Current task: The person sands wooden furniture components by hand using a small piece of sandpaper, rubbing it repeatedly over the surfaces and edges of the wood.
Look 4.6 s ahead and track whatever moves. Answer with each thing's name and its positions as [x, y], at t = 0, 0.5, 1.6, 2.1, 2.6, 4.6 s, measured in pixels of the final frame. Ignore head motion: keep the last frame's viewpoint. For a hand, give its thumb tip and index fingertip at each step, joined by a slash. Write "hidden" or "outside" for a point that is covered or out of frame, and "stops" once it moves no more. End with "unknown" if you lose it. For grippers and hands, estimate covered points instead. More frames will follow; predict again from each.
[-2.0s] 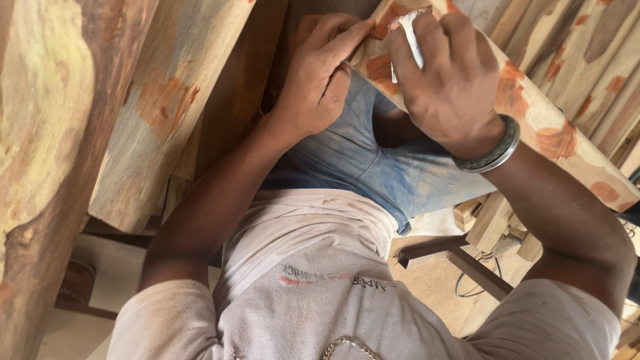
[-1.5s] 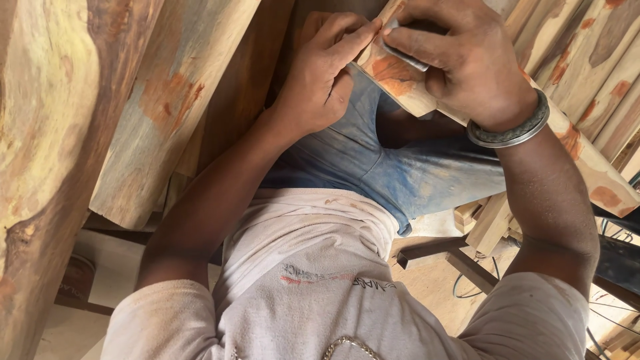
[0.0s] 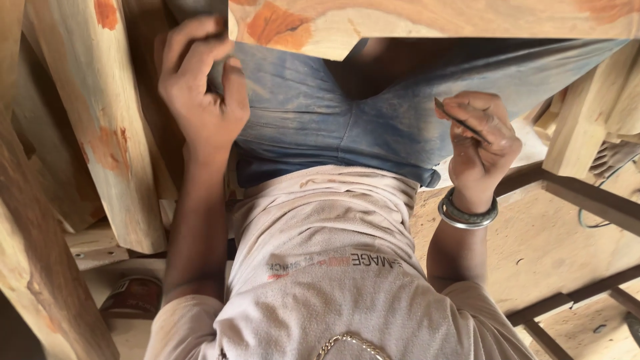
notched wooden plank with orange filler patches: [440, 18] [483, 35] [433, 23] [441, 47] [406, 72] [401, 93]
small flat scraper with orange filler: [461, 120] [374, 49] [446, 116] [428, 138] [429, 132] [435, 185]
left hand: [225, 63]/[229, 47] [350, 94]/[355, 71] [314, 76]/[325, 41] [320, 77]/[332, 54] [282, 76]/[322, 84] [310, 23]/[328, 21]
right hand: [454, 121]/[447, 106] [353, 85]/[349, 45] [435, 104]/[414, 105] [428, 143]/[431, 124] [438, 137]/[433, 128] [442, 190]/[436, 178]

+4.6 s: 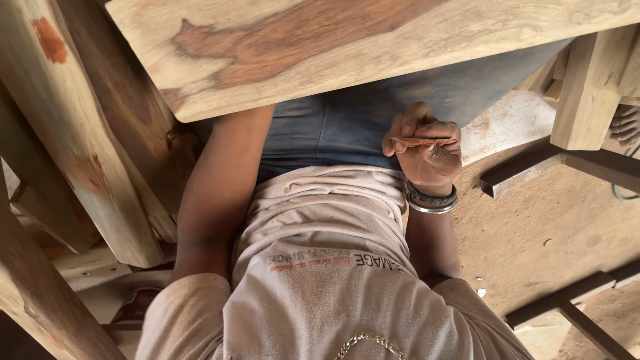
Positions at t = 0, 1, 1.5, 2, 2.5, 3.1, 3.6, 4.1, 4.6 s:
notched wooden plank with orange filler patches: [370, 42] [419, 12] [410, 4] [402, 6] [384, 7] [385, 33] [391, 9] [436, 10] [428, 8]
small flat scraper with orange filler: [422, 141] [408, 91] [387, 85] [563, 80] [533, 96] [481, 97] [475, 93] [476, 93] [466, 92]
left hand: outside [387, 103]/[398, 75] [366, 68]/[390, 68] [375, 63]/outside [413, 192]/[452, 150] [432, 109]/[444, 99] [408, 97]/[416, 99] [410, 87]/[419, 92] [398, 77]/[409, 77]
right hand: [431, 145]/[421, 133] [407, 85]/[393, 68] [393, 78]/[376, 52] [563, 82]/[568, 66] [531, 106]/[554, 78] [508, 104]/[505, 83] [488, 97]/[473, 90] [486, 99]/[474, 89] [480, 94]/[465, 87]

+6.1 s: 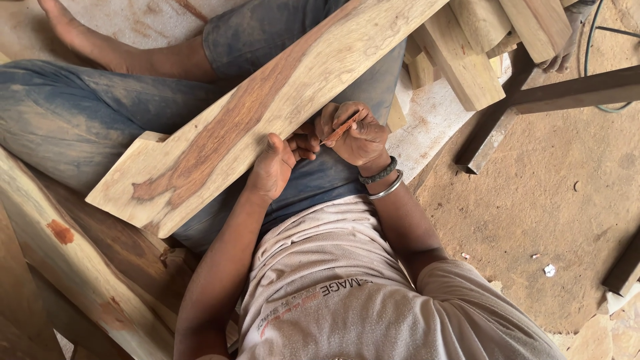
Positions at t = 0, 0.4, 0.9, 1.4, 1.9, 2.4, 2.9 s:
notched wooden plank with orange filler patches: [290, 85] [297, 92] [326, 59] [335, 40] [315, 69] [284, 94] [282, 99]
small flat scraper with orange filler: [341, 129] [342, 135] [313, 141] [296, 149] [294, 157] [339, 129] [319, 124]
left hand: [271, 139]/[310, 132] [272, 152]/[242, 110] [203, 128]/[154, 95] [168, 158]/[119, 144] [188, 176]/[123, 164] [186, 200]/[125, 196] [189, 195]/[137, 192]
right hand: [355, 124]/[341, 126] [357, 133]/[341, 136] [325, 136]/[307, 137] [306, 147]/[290, 146] [300, 157]/[286, 153] [338, 129]/[326, 115] [333, 110]/[322, 98]

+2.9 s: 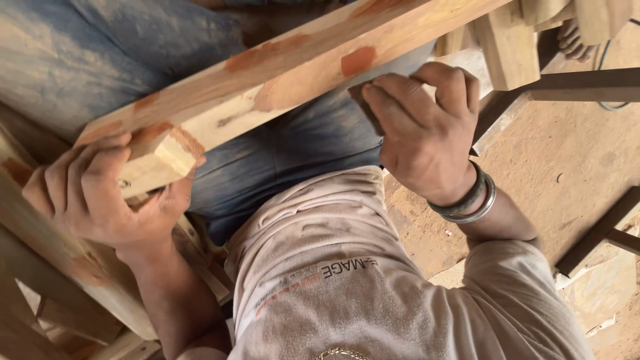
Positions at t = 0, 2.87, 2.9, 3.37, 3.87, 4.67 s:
notched wooden plank with orange filler patches: [315, 65] [310, 55] [310, 55] [318, 53] [296, 59] [284, 72]
small flat scraper with orange filler: [367, 106] hidden hidden hidden hidden [300, 163]
left hand: [195, 163]/[131, 151] [181, 160]/[126, 150] [181, 159]/[127, 149] [182, 157]/[127, 145] [181, 160]/[127, 140] [175, 140]/[127, 131]

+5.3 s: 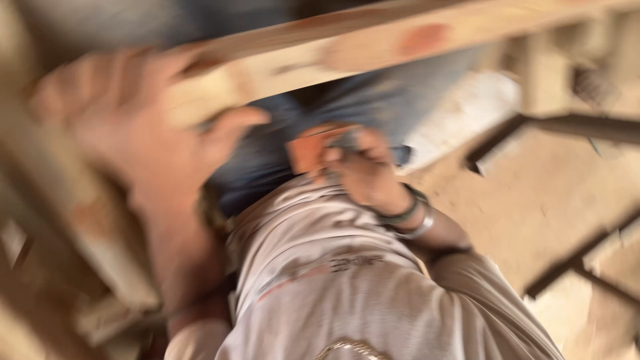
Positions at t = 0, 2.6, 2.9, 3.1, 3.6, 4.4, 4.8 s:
notched wooden plank with orange filler patches: [390, 42] [393, 39] [399, 35] [421, 47] [408, 58] [223, 122] outside
small flat scraper with orange filler: [320, 148] hidden hidden [635, 77] [417, 121] [390, 138] [133, 142]
left hand: [257, 125]/[188, 70] [199, 119]/[163, 113] [205, 113]/[166, 109] [228, 114]/[204, 100] [263, 151]/[201, 87] [272, 178]/[166, 108] [142, 213]/outside

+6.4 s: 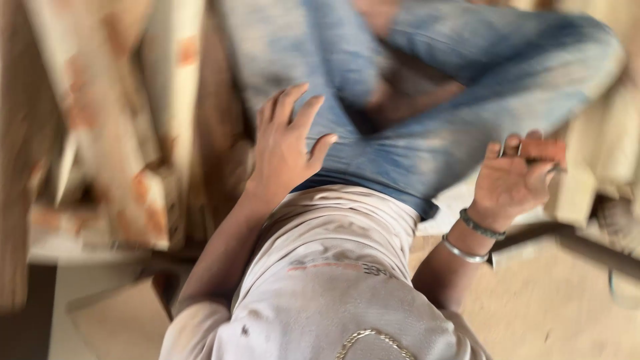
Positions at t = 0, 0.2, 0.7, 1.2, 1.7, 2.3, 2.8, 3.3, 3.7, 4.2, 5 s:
small flat scraper with orange filler: [543, 152] [613, 167] [635, 156] outside outside outside outside [581, 146] [588, 174] [604, 128] hidden
pale notched wooden plank with a knot: hidden hidden hidden outside outside outside [599, 56] [498, 86] [496, 74] [473, 75] [467, 98]
left hand: [331, 137]/[317, 99] [355, 138]/[350, 102] [408, 29]/outside outside outside outside [351, 108]/[404, 62] [347, 86]/[352, 61] [330, 92]/[346, 64] [314, 101]/[314, 86] [457, 197]/[469, 176]
right hand: [550, 165]/[542, 153] [610, 173]/[611, 164] outside outside outside outside outside [572, 170]/[592, 146] [585, 189]/[615, 170] [586, 143]/[621, 114] outside/[639, 61]

